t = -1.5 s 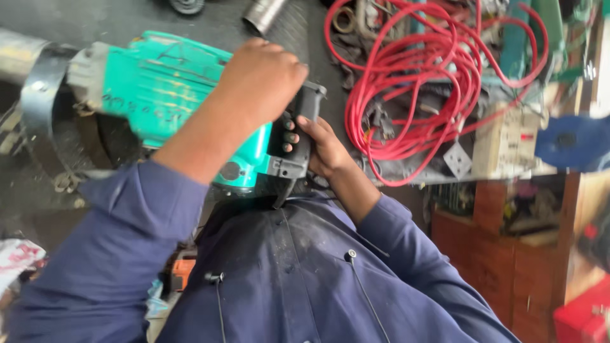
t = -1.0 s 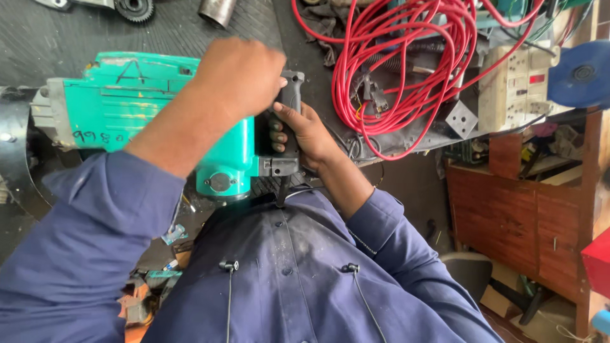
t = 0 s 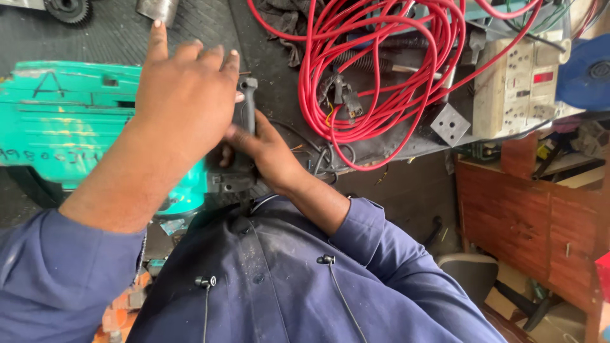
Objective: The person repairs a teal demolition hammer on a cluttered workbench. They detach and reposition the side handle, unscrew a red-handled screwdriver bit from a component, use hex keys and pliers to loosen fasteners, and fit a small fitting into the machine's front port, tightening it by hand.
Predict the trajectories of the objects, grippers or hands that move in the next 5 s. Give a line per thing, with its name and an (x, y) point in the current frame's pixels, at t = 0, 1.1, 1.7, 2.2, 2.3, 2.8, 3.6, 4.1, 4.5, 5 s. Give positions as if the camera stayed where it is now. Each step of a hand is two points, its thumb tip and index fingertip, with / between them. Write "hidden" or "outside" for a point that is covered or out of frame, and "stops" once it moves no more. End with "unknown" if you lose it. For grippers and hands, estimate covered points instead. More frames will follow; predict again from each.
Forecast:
teal demolition hammer: (91, 119) (110, 147) (110, 146) (132, 139) (128, 142) (114, 165) (124, 140) (131, 143) (126, 141) (130, 145)
left hand: (232, 101)/(223, 57) (237, 195)/(225, 166) (228, 216)/(214, 210) (253, 203)/(246, 207) (248, 205)/(241, 212) (231, 210)/(216, 192) (231, 192)/(225, 173) (232, 118)/(228, 103) (227, 113)/(225, 102) (221, 117)/(217, 101)
right hand: (236, 121)/(228, 118) (223, 118)/(214, 104) (246, 188)/(234, 153) (239, 179)/(223, 159) (239, 181)/(224, 160) (249, 189)/(227, 137) (230, 165)/(233, 165) (241, 161)/(228, 153) (244, 155)/(229, 156) (243, 155)/(233, 138)

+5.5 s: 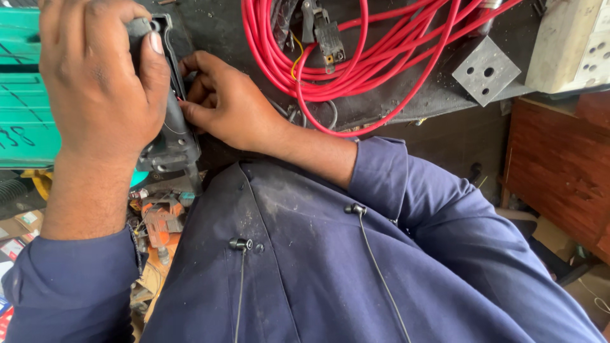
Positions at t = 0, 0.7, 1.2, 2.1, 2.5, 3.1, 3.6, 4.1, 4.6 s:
teal demolition hammer: (24, 95) (104, 161) (89, 137) (2, 85) stops
small metal screw: hidden hidden hidden hidden hidden (202, 146) (196, 140) (192, 57) (135, 9)
left hand: (140, 53)/(131, 44) (141, 43)/(144, 21) (141, 30)/(145, 36) (390, 154)/(405, 147) (283, 188)/(291, 178) (202, 176)/(179, 175) (182, 154)/(168, 151) (178, 139)/(167, 141) (184, 137)/(173, 141)
right hand: (182, 110)/(181, 80) (160, 137)/(160, 104) (156, 129)/(179, 99) (535, 11)/(548, 12) (551, 12)/outside (229, 134)/(226, 129) (216, 139)/(208, 127) (207, 66)/(201, 52) (154, 18)/(144, 4)

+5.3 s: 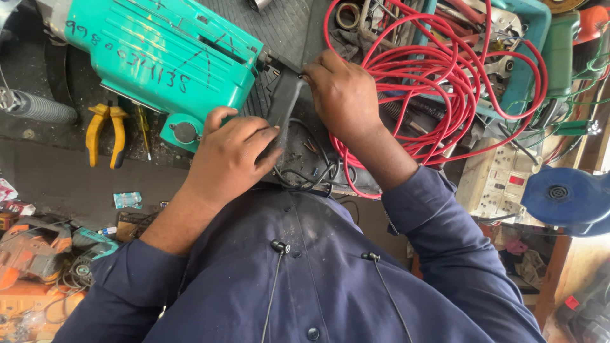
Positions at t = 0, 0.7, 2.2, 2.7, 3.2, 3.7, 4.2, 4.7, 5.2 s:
cloth-wrapped red-handled screwdriver: hidden hidden outside outside outside (79, 166) (246, 149) (249, 150) (268, 147)
left hand: (277, 150)/(274, 134) (275, 150)/(274, 144) outside outside outside (189, 169)/outside (272, 150)/(210, 138) (275, 150)/(221, 139) (290, 181)/(233, 117)
right hand: (307, 79)/(307, 73) (315, 79)/(312, 78) (292, 67)/(310, 85) (296, 77)/(310, 89) (297, 73)/(309, 83) (280, 153)/(286, 136) (270, 150)/(273, 138) stops

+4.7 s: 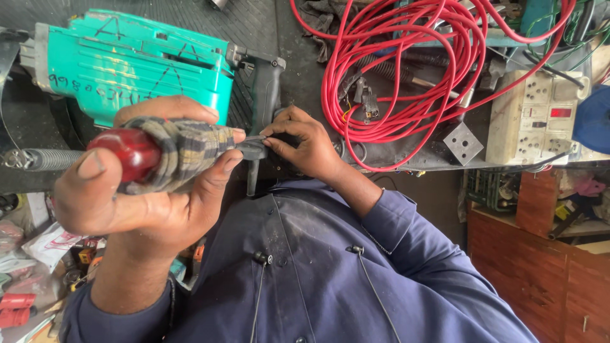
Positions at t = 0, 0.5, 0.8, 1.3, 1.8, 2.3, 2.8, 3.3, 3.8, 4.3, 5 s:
cloth-wrapped red-handled screwdriver: (176, 152) (182, 144) (249, 126) (226, 165) (213, 167) (231, 153) (242, 124) (267, 128) (272, 150) (282, 122) (254, 118)
left hand: (237, 145)/(123, 148) (248, 173)/(125, 121) (267, 128)/(242, 103) (281, 145)/(267, 128) (265, 173)/(262, 142) (290, 142)/(289, 151) (287, 110)/(283, 106) (303, 155)/(283, 109) (329, 176)/(313, 142) (342, 148)/(295, 106) (312, 131)/(306, 114)
right hand: (268, 145)/(267, 133) (269, 142)/(266, 132) (271, 134)/(275, 120) (267, 133)/(261, 83) (263, 144)/(254, 104) (268, 139)/(261, 114) (263, 122)/(259, 97) (261, 132)/(257, 102) (273, 142)/(268, 120) (273, 143)/(265, 125) (267, 128)/(263, 102)

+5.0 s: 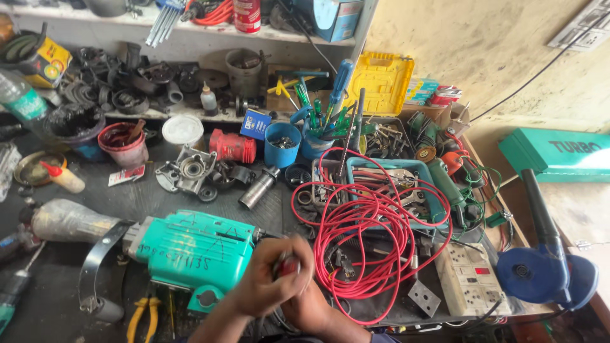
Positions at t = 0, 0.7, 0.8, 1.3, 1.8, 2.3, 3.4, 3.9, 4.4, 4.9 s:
cloth-wrapped red-handled screwdriver: (287, 267) (282, 263) (294, 254) (294, 268) hidden hidden hidden (249, 297) (270, 288) (254, 273)
left hand: (315, 271)/(311, 266) (314, 258)/(310, 259) (312, 261)/(299, 251) (320, 262)/(309, 256) (328, 279)/(313, 297) (300, 248)/(309, 247) (288, 293)/(293, 285) (270, 278)/(272, 289) (293, 271)/(301, 272) outside
right hand: (275, 291)/(273, 271) (279, 293)/(273, 272) (277, 291)/(271, 268) (277, 291)/(269, 280) (269, 290)/(269, 273) (284, 267)/(279, 266) (268, 309)/(258, 292) (269, 294)/(265, 273) (343, 218)/(330, 196) (246, 288)/(265, 252)

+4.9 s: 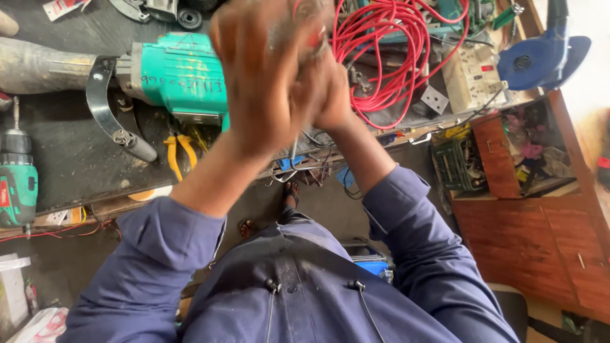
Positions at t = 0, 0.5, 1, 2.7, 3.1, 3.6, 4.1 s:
cloth-wrapped red-handled screwdriver: (310, 40) (309, 27) (290, 27) (335, 9) (329, 16) (323, 24) (333, 59)
left hand: (364, 121)/(378, 88) (401, 232)/(437, 237) (434, 323)/(440, 284) (356, 2)/outside (334, 42)/(345, 48) (349, 7)/(340, 6) (339, 61)/(324, 35)
right hand: (288, 82)/(302, 37) (281, 61)/(284, 56) (270, 73)/(278, 70) (194, 319)/(162, 315) (295, 125)/(297, 110) (295, 116)/(290, 93) (292, 125)/(288, 95)

